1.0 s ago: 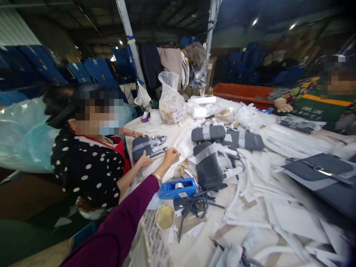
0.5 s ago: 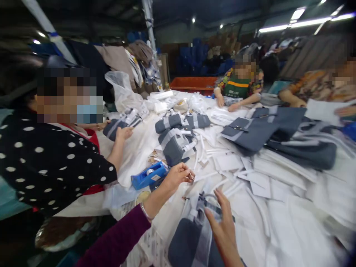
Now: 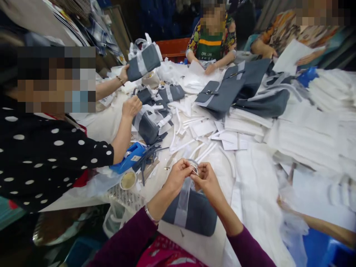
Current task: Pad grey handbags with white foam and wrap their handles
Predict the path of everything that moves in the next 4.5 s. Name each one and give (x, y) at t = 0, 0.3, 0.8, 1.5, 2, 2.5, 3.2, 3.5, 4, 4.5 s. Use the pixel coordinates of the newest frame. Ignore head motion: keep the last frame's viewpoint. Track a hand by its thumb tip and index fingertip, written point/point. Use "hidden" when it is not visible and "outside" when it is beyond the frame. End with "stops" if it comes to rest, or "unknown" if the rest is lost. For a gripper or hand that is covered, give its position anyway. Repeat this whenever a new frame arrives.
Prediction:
small brown hang tag: (194, 171) (207, 197) (211, 198) hidden hidden hidden (199, 163) (197, 166) (204, 167) (210, 161)
left hand: (195, 167)/(190, 168) (195, 168)/(191, 170) (199, 169)/(195, 173) (196, 167)/(198, 164) (196, 167)/(199, 169) (195, 168)/(197, 170) (192, 167)/(192, 169) (187, 166)/(188, 167) (190, 173)/(193, 172) (194, 173)/(202, 164)
right hand: (192, 175)/(200, 168) (200, 182)/(203, 179) (204, 182)/(207, 186) (200, 161)/(201, 163) (198, 164)/(198, 166) (199, 159)/(199, 162) (202, 162)/(199, 160) (200, 164)/(201, 165) (201, 171)/(197, 165) (214, 157)/(211, 158)

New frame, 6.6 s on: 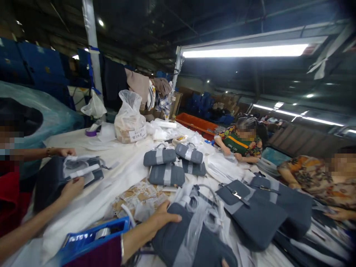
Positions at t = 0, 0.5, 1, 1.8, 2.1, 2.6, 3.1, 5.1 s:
grey handbag, folded and banded: (192, 236) (190, 172) (188, 175) (189, 176) stops
grey handbag with wrapped handles: (248, 213) (248, 213) (248, 213) (254, 210) (264, 211) outside hidden hidden
right hand: (218, 236)/(214, 226) (206, 178)/(204, 177) (216, 200)/(218, 188) (225, 196)/(224, 190) (244, 186)/(243, 186) outside unknown

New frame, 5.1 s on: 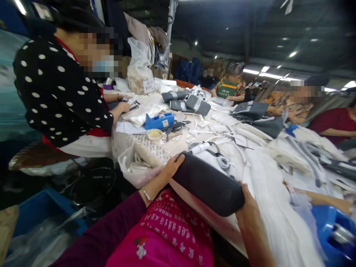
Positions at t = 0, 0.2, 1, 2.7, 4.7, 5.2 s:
grey handbag with wrapped handles: (208, 180) (206, 182) (206, 183) (206, 180) (188, 165) (196, 165)
left hand: (183, 157)/(186, 158) (184, 152)/(186, 150) (191, 149)/(193, 147) (188, 152)/(190, 154) (182, 167)/(185, 165) (192, 157)/(192, 151)
right hand: (240, 190)/(235, 181) (238, 181)/(237, 177) (229, 172)/(226, 168) (225, 163)/(228, 162) unknown

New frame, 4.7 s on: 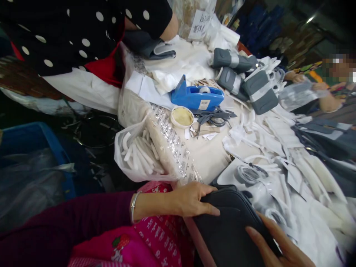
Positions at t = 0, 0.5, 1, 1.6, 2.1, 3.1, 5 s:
grey handbag with wrapped handles: (234, 222) (249, 230) (265, 245) (267, 248) (273, 253) (283, 251) (262, 254)
left hand: (222, 219)/(223, 210) (249, 209)/(244, 185) (258, 214)/(243, 182) (238, 199)/(228, 165) (249, 196)/(232, 165) outside (256, 217)/(246, 182)

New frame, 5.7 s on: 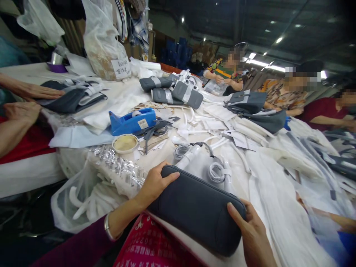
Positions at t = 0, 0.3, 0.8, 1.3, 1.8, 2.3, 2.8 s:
grey handbag with wrapped handles: (197, 208) (197, 208) (199, 215) (195, 211) (194, 210) (193, 207) (198, 208)
left hand: (179, 174)/(173, 173) (178, 174)/(172, 167) (181, 186)/(196, 179) (187, 166)/(189, 155) (193, 163)/(190, 158) (189, 152)/(185, 143) (208, 162)/(209, 163)
right hand: (231, 204)/(232, 200) (222, 198)/(229, 198) (223, 192)/(232, 184) (203, 180)/(196, 168) (190, 182)/(191, 168) (190, 183)/(192, 168) (192, 182)/(191, 171)

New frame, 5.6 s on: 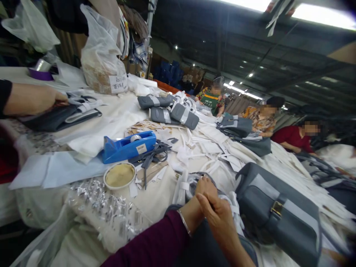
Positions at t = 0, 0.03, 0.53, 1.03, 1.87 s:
grey handbag with wrapped handles: (209, 234) (210, 239) (204, 249) (192, 254) (188, 253)
left hand: (214, 190)/(212, 187) (214, 190)/(212, 187) (212, 191)/(211, 189) (210, 190)/(208, 189) (207, 188)/(206, 188)
right hand: (198, 196)/(206, 213) (201, 205)/(208, 223) (239, 246)/(245, 232) (234, 256)/(244, 241) unknown

